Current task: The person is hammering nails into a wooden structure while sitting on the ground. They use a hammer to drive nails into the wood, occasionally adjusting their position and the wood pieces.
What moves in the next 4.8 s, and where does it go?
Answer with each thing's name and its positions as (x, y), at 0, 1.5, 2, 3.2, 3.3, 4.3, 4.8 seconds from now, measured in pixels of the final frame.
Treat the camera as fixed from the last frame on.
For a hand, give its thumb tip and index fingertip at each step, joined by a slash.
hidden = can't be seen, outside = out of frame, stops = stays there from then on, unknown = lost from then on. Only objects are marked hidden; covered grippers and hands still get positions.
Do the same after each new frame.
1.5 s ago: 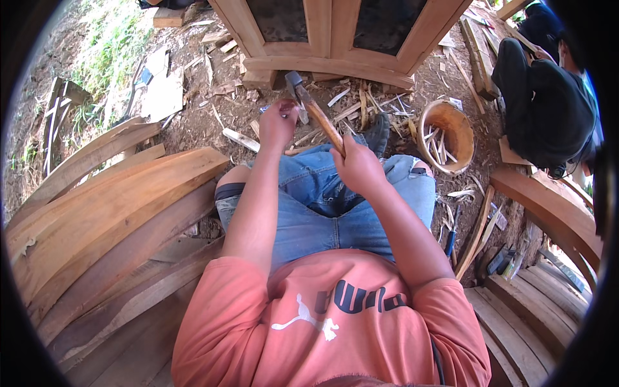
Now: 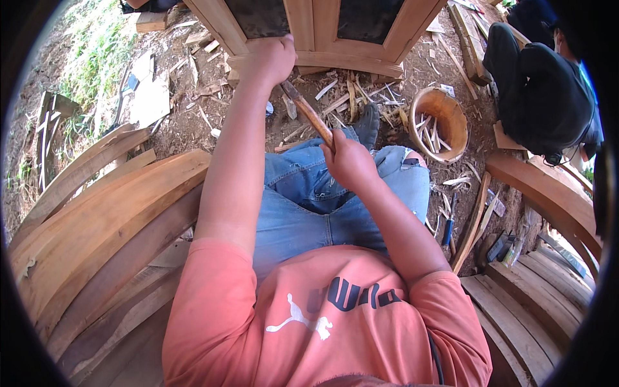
wooden-handled hatchet hammer: (308, 110) (312, 104) (316, 98) (319, 111) (320, 110) (312, 107) (308, 101)
left hand: (288, 38)/(291, 59) (248, 133)/(251, 135) (257, 132)/(257, 132) (291, 100)/(288, 97) (291, 101)/(287, 98) (283, 96)/(281, 90) (281, 94)/(279, 90)
right hand: (323, 146)/(336, 143) (327, 137)/(340, 134) (328, 130)/(342, 129) (332, 145)/(342, 139) (333, 144)/(342, 139) (328, 143)/(341, 141) (324, 142)/(339, 140)

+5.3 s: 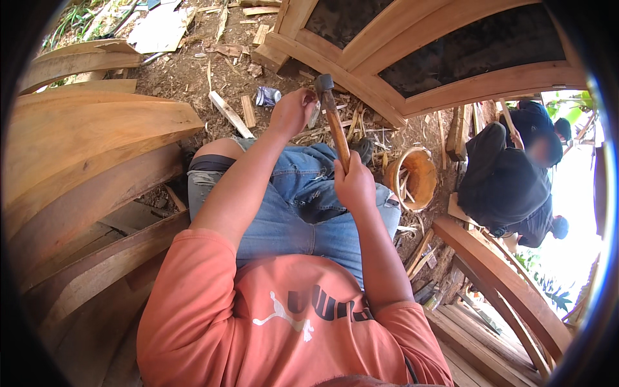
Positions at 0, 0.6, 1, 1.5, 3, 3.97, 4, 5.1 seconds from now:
wooden-handled hatchet hammer: (336, 126) (340, 127) (342, 127) (342, 125) (341, 128) (344, 133) (343, 133) (351, 134)
small wood sliver: (314, 98) (317, 95) (317, 97) (317, 96) hidden hidden hidden (329, 111)
left hand: (314, 102)/(312, 96) (316, 105)/(315, 98) (316, 104)/(316, 98) (319, 104)/(317, 100) (327, 84)/(321, 71) (343, 74)/(345, 93) (343, 74)/(345, 92) (330, 116)/(324, 108)
right hand: (337, 162)/(347, 162) (340, 165)/(348, 165) (342, 165)/(351, 168) (342, 163)/(350, 163) (340, 163)/(349, 166) (340, 169)/(348, 168) (340, 170)/(349, 168) (347, 170)/(353, 169)

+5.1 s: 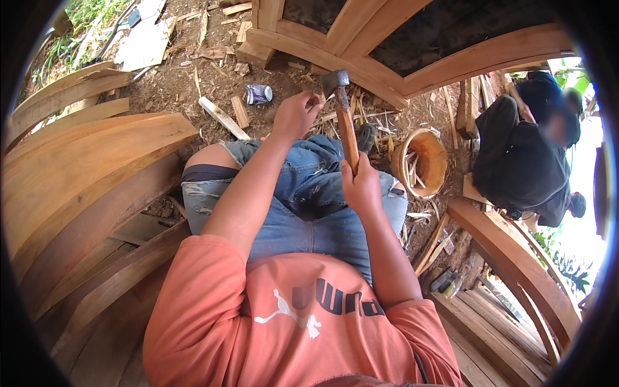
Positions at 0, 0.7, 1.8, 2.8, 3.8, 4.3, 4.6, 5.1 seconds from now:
right hand: (345, 162)/(352, 160) (344, 162)/(352, 162) (343, 163)/(352, 161) (341, 160)/(350, 157) (343, 158)/(351, 155) (344, 155)/(352, 157) (345, 153)/(353, 153) (341, 150)/(351, 150)

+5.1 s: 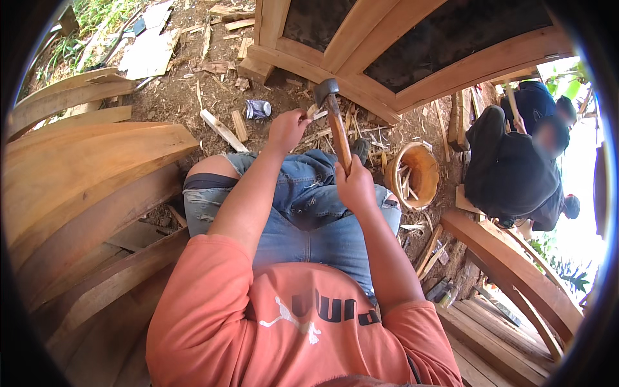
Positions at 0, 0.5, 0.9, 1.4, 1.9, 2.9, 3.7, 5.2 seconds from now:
wooden-handled hatchet hammer: (338, 129) (342, 130) (328, 133) (333, 138) (336, 137) (330, 123) (320, 131) (318, 129)
small wood sliver: (312, 112) (315, 115) (306, 115) hidden hidden hidden (294, 109) (298, 111)
left hand: (311, 120)/(305, 117) (314, 124)/(308, 120) (309, 124)/(303, 119) (303, 139)/(295, 125) (287, 138)/(276, 120) (279, 131)/(269, 121) (295, 116)/(287, 111) (299, 117)/(292, 115)
right hand: (336, 163)/(346, 164) (340, 167)/(350, 168) (328, 168)/(338, 169) (333, 172)/(342, 170) (335, 172)/(344, 175) (331, 159)/(342, 162) (325, 172)/(334, 167) (321, 168)/(333, 171)

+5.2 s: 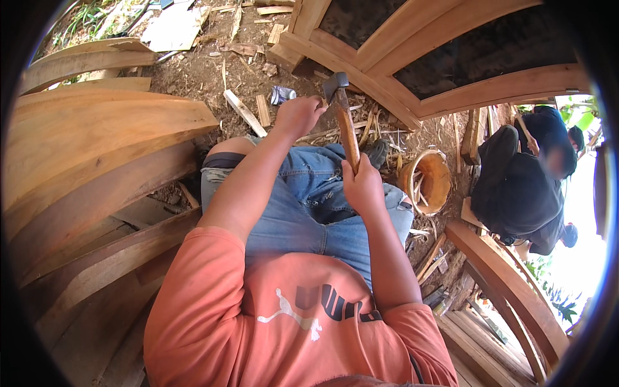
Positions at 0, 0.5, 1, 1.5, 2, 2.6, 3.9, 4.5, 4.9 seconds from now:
wooden-handled hatchet hammer: (345, 123) (342, 126) (342, 132) (353, 126) (350, 124) (350, 132) stops
right hand: (344, 161)/(355, 166) (340, 162)/(350, 164) (341, 169)/(352, 171) (350, 166)/(359, 165) (346, 161)/(355, 162) (348, 168)/(358, 172) stops

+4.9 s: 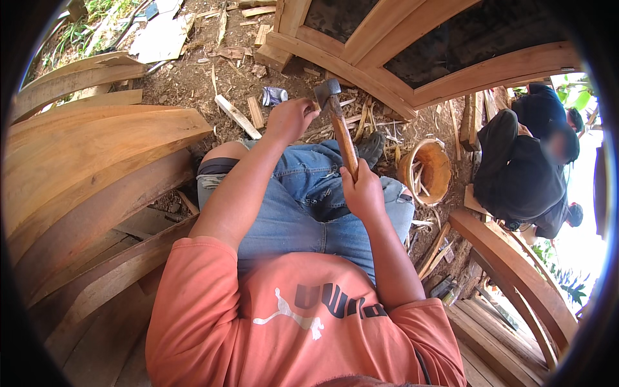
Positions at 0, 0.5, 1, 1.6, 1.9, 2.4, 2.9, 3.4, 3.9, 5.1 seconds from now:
wooden-handled hatchet hammer: (340, 131) (342, 131) (337, 128) (335, 129) (334, 124) (335, 119) (351, 104) (370, 129) (365, 127) (406, 163)
left hand: (317, 113)/(312, 107) (319, 114)/(313, 110) (303, 104)/(299, 95) (338, 66)/(334, 92) (332, 70)/(334, 90) (332, 63)/(334, 82) (336, 46)/(344, 61) (365, 69)/(369, 86) (258, 124)/(256, 122) (284, 125)/(276, 124)
right hand: (344, 169)/(353, 173) (345, 170)/(354, 173) (339, 166)/(351, 169) (334, 166)/(344, 167) (334, 164)/(344, 165) (336, 163)/(346, 164) (358, 145)/(369, 147) (368, 166)/(378, 167) (364, 163)/(373, 166) (397, 178)/(386, 177)

